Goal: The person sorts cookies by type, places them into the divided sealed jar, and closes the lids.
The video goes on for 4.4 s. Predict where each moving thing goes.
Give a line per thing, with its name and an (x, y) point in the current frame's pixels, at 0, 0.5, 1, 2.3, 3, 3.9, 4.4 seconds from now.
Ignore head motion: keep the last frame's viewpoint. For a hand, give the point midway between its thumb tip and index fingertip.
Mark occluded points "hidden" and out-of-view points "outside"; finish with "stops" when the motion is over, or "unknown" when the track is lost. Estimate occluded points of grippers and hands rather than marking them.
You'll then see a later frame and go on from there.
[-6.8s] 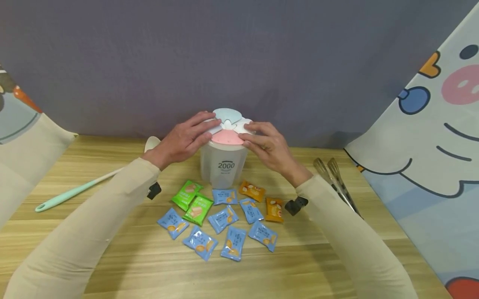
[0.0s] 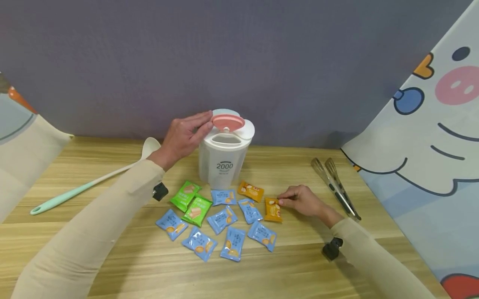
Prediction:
orange cookie packet: (273, 210) (272, 210) (275, 210) (280, 167) (271, 136) (245, 123) (238, 133)
right hand: (280, 202) (281, 203) (284, 201) (296, 161) (289, 131) (265, 118) (256, 126)

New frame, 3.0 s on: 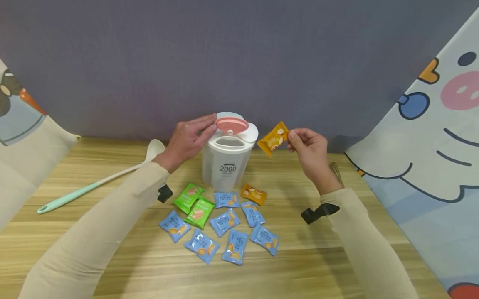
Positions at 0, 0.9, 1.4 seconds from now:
orange cookie packet: (274, 139) (249, 126) (242, 135)
right hand: (292, 134) (269, 121) (260, 129)

